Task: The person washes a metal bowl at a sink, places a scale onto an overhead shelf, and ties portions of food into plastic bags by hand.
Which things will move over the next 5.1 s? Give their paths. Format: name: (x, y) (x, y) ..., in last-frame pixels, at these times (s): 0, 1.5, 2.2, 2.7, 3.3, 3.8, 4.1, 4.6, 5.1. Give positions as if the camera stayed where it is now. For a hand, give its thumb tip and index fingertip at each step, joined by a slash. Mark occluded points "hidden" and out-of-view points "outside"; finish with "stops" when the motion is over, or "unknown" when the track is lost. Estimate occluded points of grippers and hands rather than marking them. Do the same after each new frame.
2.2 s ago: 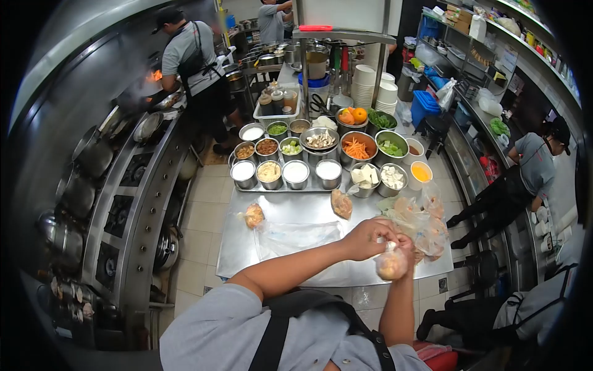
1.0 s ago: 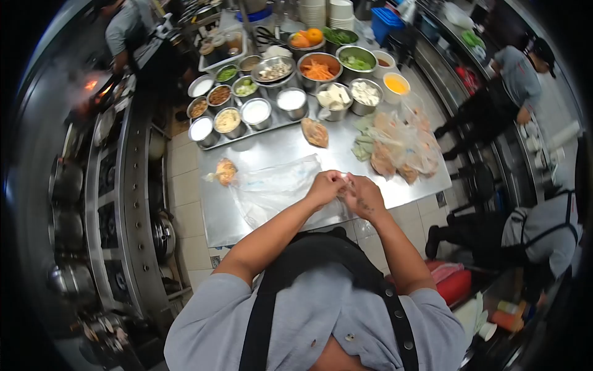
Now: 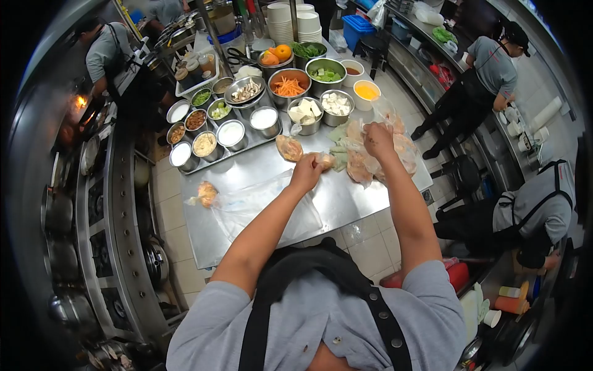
clear plastic bag of orange food: (378, 141) (310, 201) (342, 167) (289, 216) (263, 205) (269, 214) (262, 211) (265, 204) (245, 165)
left hand: (323, 166)/(320, 156) (308, 197)/(307, 189) (326, 168)/(329, 161) (283, 198)/(283, 196) (261, 198)/(262, 195) (263, 200)/(265, 199) (258, 202)/(260, 204) (253, 198)/(252, 189) (237, 167)/(239, 162)
right hand: (367, 135)/(367, 130) (312, 197)/(317, 196) (344, 192)/(336, 195) (288, 198)/(283, 192) (261, 199)/(262, 196) (263, 199)/(260, 193) (260, 205)/(263, 201) (250, 195)/(254, 192) (342, 156)/(346, 128)

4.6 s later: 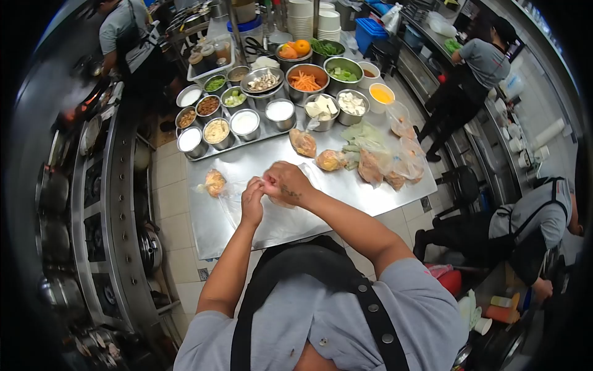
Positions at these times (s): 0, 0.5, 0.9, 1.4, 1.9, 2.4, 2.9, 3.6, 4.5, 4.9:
clear plastic bag of orange food: (281, 196) (260, 155) (259, 162) stops
clear plastic bag of orange food: (370, 168) (370, 168) (363, 164) (304, 177) (287, 186) (300, 183) (314, 194) (329, 200) (343, 211) (337, 200)
left hand: (268, 189)/(267, 180) (252, 156)/(254, 151) (297, 177)/(281, 154) (318, 185)/(317, 168) (268, 168)/(275, 164) (298, 165)/(301, 163) (322, 185)/(319, 180) (339, 195)/(337, 190) (337, 202)/(338, 199) (332, 189)/(334, 186)
right hand: (267, 186)/(271, 183) (356, 155)/(362, 128) (365, 151)/(370, 147) (289, 175)/(298, 169) (287, 201)/(304, 159) (311, 181)/(325, 150) (331, 176)/(334, 169) (359, 187)/(364, 194) (343, 192)/(342, 191) (340, 191)/(340, 179)

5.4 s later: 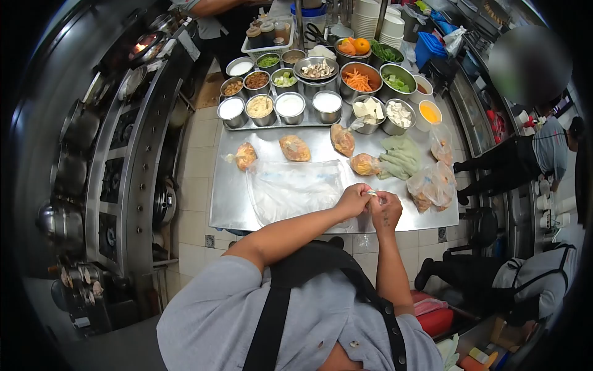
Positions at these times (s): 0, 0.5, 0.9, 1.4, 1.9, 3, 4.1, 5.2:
clear plastic bag of orange food: (368, 206) (368, 206) (363, 206) (358, 199) (348, 165) (324, 144) stops
clear plastic bag of orange food: (442, 149) (442, 149) (442, 149) (442, 149) (442, 149) (382, 146) (345, 172) (368, 210)
left hand: (373, 196)/(373, 194) (371, 194)/(368, 195) (364, 196)/(359, 198) (363, 191)/(364, 195) (348, 159)/(343, 157) (388, 170)/(373, 127) (319, 184)/(315, 184) (369, 198)/(372, 197)
right hand: (374, 197)/(378, 194) (372, 199)/(372, 195) (363, 201)/(368, 201) (366, 201)/(372, 197) (393, 150)/(406, 144) (395, 121)/(397, 114) (356, 184)/(359, 191) (372, 204)/(374, 201)

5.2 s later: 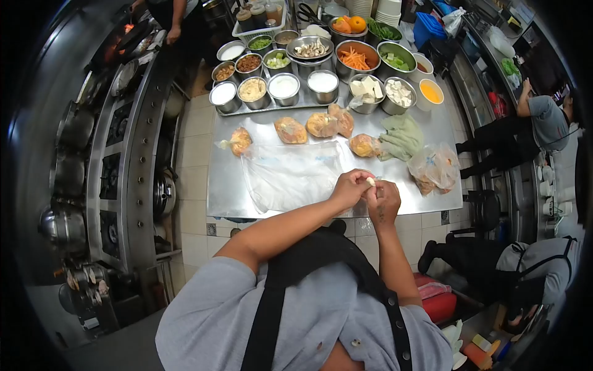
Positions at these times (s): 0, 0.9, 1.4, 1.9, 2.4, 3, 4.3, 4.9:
clear plastic bag of orange food: (369, 193) (363, 176) (363, 171) (358, 164) stops
clear plastic bag of orange food: (444, 159) (444, 159) (444, 163) (426, 160) (357, 213) (375, 264) (368, 194) (347, 186)
left hand: (369, 181)/(373, 179) (369, 181)/(374, 176) (359, 166)/(358, 153) (417, 186)/(409, 135) (391, 208)/(396, 194) (394, 262)/(394, 257) (366, 187)/(369, 182) (347, 170)/(348, 175)
right hand: (373, 187)/(376, 184) (379, 179)/(379, 177) (452, 160)/(454, 154) (435, 140)/(434, 131) (382, 206)/(386, 178) (403, 285)/(393, 290) (374, 189)/(377, 184) (352, 181)/(351, 173)

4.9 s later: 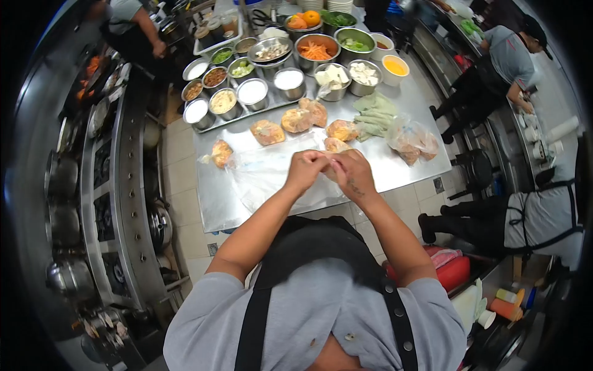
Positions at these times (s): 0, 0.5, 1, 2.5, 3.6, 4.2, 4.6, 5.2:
clear plastic bag of orange food: (332, 171) (311, 131) stops
clear plastic bag of orange food: (426, 146) (426, 146) (429, 144) (339, 171) (338, 172) (333, 170) (330, 152) (335, 128)
left hand: (328, 156)/(330, 161) (313, 130)/(314, 124) (310, 141)/(306, 127) (344, 183)/(343, 176) (339, 162)/(341, 158) (331, 158)/(333, 160) (330, 145)/(332, 142) (369, 160)/(364, 134)
right hand: (335, 165)/(332, 157) (329, 128)/(330, 122) (438, 137)/(438, 131) (366, 185)/(369, 191) (342, 171)/(349, 160) (339, 163)/(336, 154) (336, 146)/(334, 141) (415, 131)/(414, 126)

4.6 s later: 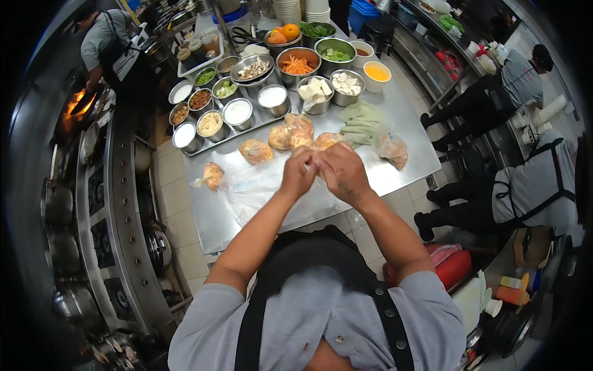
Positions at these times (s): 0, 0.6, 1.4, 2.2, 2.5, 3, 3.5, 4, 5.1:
clear plastic bag of orange food: (318, 167) (322, 142) stops
clear plastic bag of orange food: (393, 151) (391, 150) (344, 168) (398, 185) (333, 191) (289, 195) (286, 215) (241, 236) (220, 229)
left hand: (318, 160)/(319, 158) (357, 171)/(350, 147) (337, 181)/(341, 173) (373, 169)/(374, 166) (325, 183)/(326, 179) (282, 186)/(281, 179) (270, 205)/(270, 201) (224, 228)/(226, 227) (207, 222)/(209, 223)
right hand: (322, 162)/(320, 158) (400, 137)/(399, 132) (352, 177)/(347, 164) (369, 172)/(364, 170) (336, 181)/(330, 172) (291, 194)/(290, 183) (278, 206)/(280, 200) (223, 227)/(227, 224) (205, 228)/(209, 225)

